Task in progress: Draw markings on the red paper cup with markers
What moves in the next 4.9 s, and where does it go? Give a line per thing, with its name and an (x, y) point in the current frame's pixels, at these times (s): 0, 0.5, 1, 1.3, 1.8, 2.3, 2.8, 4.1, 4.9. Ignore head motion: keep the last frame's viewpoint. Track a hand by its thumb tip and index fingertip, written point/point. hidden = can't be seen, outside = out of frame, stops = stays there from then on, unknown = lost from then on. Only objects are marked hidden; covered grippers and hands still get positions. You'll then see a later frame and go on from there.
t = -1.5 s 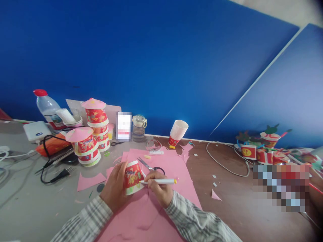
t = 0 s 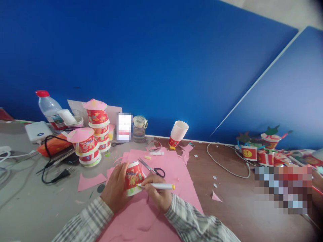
white marker with yellow end: (157, 186) (158, 186) (160, 184) (161, 182) (161, 183) (160, 185) (158, 185) (160, 185) (154, 192)
left hand: (139, 187)/(129, 162) (138, 187)/(128, 162) (138, 187)/(128, 162) (138, 187)/(128, 162) (138, 187)/(128, 162) (139, 186)/(128, 162) (139, 187)/(129, 162) (138, 188)/(124, 159) (139, 196)/(126, 163)
right hand: (146, 184)/(140, 186) (148, 184)/(140, 187) (149, 184)/(143, 188) (150, 182)/(145, 186) (150, 183)/(144, 187) (149, 184)/(143, 188) (147, 184)/(141, 185) (149, 178)/(147, 169) (147, 184)/(145, 175)

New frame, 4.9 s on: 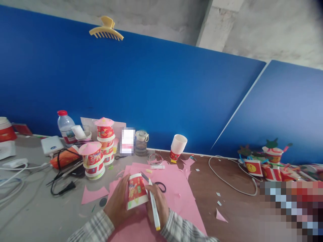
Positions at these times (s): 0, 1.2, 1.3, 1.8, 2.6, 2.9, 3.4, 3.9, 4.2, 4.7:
white marker with yellow end: (154, 207) (156, 204) (155, 204) (153, 206) (153, 203) (152, 204) (150, 208) (148, 215) (161, 197) (166, 190)
left hand: (140, 211)/(129, 176) (140, 201)/(125, 172) (141, 201)/(125, 172) (140, 208)/(125, 174) (143, 205)/(129, 172) (142, 209)/(128, 174) (142, 209)/(131, 176) (141, 207)/(130, 175) (141, 206)/(133, 177) (144, 207)/(135, 177)
right hand: (148, 199)/(146, 188) (149, 194)/(145, 188) (149, 195)/(145, 188) (147, 198)/(143, 190) (148, 196)/(144, 188) (146, 194)/(143, 190) (145, 195)/(140, 190) (146, 200)/(137, 193) (149, 196)/(151, 181) (160, 182)/(159, 174)

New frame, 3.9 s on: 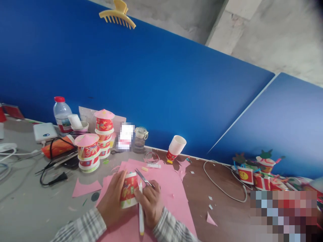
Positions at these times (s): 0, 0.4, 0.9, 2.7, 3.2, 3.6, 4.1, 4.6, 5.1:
red paper cup: (129, 190) (132, 190) (133, 190) (134, 195) (128, 197) (128, 200) stops
white marker with yellow end: (141, 212) (155, 196) (161, 189) (147, 173) (153, 173) (140, 186) (151, 184) (151, 180) (149, 181)
small yellow marker cap: (144, 169) (144, 169) (144, 169) hidden (144, 170) (133, 180) (124, 181) (127, 184) (129, 185)
left hand: (134, 203)/(126, 171) (134, 203)/(128, 173) (138, 204)/(131, 173) (133, 214)/(130, 176) (123, 184)/(125, 173) (126, 189)/(129, 178) (125, 185)/(127, 178) (126, 185)/(131, 181) (127, 188)/(133, 182)
right hand: (140, 197)/(132, 189) (144, 193)/(147, 178) (156, 180)/(155, 172) (146, 170)/(144, 164) (145, 173)/(148, 164) (131, 182)/(136, 174) (143, 179)/(142, 168) (145, 177)/(139, 180) (140, 180)/(135, 182)

